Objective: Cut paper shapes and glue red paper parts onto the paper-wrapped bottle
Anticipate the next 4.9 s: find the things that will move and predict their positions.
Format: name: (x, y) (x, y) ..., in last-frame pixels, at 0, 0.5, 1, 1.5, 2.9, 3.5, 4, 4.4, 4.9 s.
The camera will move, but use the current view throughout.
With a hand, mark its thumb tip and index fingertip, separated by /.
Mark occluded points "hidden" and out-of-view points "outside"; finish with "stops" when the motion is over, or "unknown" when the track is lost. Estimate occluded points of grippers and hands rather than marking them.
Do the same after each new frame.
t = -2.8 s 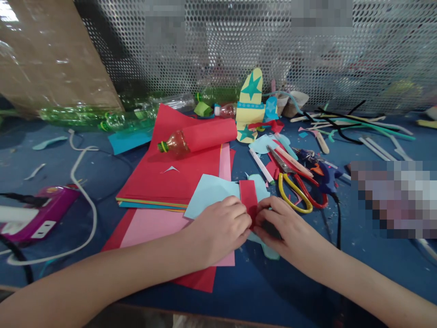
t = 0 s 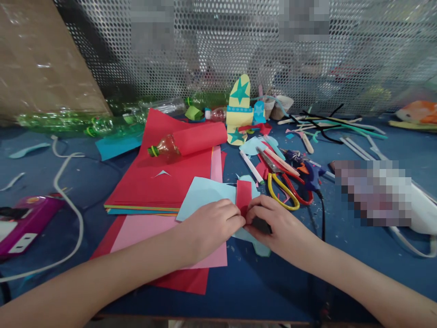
right hand: (249, 223)/(247, 228) (248, 221)/(245, 228) (248, 220)/(246, 227) (253, 220)/(250, 228) (252, 216)/(250, 223) (250, 215)/(246, 222) (253, 215)/(248, 222) (251, 215)/(247, 222) (249, 212)/(245, 218)

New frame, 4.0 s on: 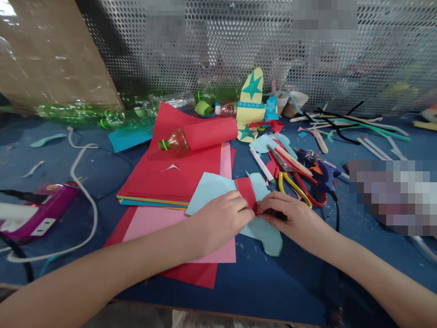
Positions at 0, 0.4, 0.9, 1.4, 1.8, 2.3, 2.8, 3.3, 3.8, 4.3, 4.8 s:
left hand: (248, 219)/(245, 223) (249, 217)/(244, 223) (246, 216)/(244, 221) (249, 219)/(245, 222) (244, 217)/(246, 220) (250, 219)/(246, 220) (247, 214)/(244, 220) (246, 215)/(245, 218) (245, 213)/(244, 216) (240, 213)/(247, 214) (247, 211)/(248, 213)

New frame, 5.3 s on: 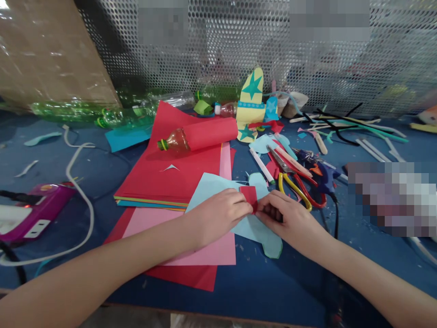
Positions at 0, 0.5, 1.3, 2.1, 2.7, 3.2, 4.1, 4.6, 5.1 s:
small red paper strip: (249, 198) (250, 198) (249, 196) (250, 195) (250, 199) (253, 212) (251, 221) (249, 222) (253, 222)
left hand: (250, 215)/(248, 218) (247, 216)/(245, 218) (245, 212)/(244, 213) (240, 210)/(243, 212) (248, 205)/(249, 205) (255, 206)/(259, 206) (257, 225)/(268, 211) (263, 235)/(270, 202) (265, 234)/(269, 211)
right hand: (261, 210)/(259, 215) (260, 209)/(258, 215) (259, 208)/(256, 212) (259, 207)/(256, 212) (261, 204)/(260, 208) (263, 213)/(262, 218) (260, 230)/(259, 227) (261, 225)/(261, 226) (258, 226)/(259, 230)

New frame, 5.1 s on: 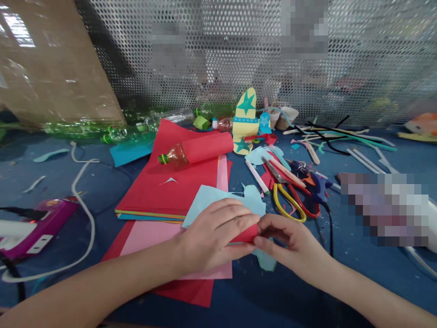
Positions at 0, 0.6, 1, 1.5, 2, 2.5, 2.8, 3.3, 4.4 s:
small red paper strip: (247, 234) (248, 226) (252, 227) (253, 227) (253, 223) stops
left hand: (259, 246)/(262, 223) (254, 231)/(256, 229) (253, 230)/(253, 229) (251, 226)/(254, 224) (247, 221)/(253, 221) (245, 221)/(251, 223) (246, 221)/(250, 220) (247, 224)/(252, 223) (251, 223)/(251, 226)
right hand: (252, 238)/(254, 242) (262, 233)/(259, 238) (260, 226)/(261, 231) (260, 225)/(263, 235) (259, 229)/(261, 232) (258, 228)/(259, 234) (260, 226)/(258, 229) (262, 224)/(259, 231) (261, 224)/(255, 229)

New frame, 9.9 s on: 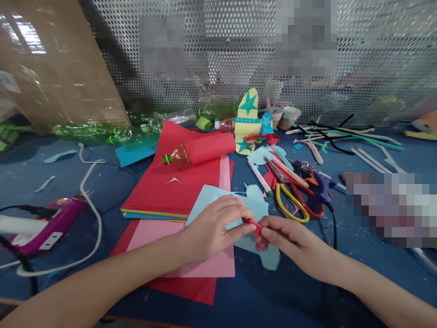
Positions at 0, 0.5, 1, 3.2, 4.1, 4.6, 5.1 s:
small red paper strip: (256, 228) (252, 226) (259, 227) (241, 200) (236, 197) stops
dark blue hot glue gun: (320, 184) (320, 184) (320, 184) (338, 166) (289, 211) (286, 213) (283, 215)
left hand: (254, 227)/(254, 228) (255, 228)/(252, 231) (252, 228)/(264, 225) (246, 198)/(247, 204) (239, 196)/(240, 194) (240, 200)/(243, 202) (240, 197)/(243, 197)
right hand: (259, 228)/(258, 246) (259, 230)/(256, 242) (261, 232)/(257, 249) (329, 162)/(319, 175) (274, 225)/(272, 219) (273, 227)/(269, 220) (279, 226)/(270, 226)

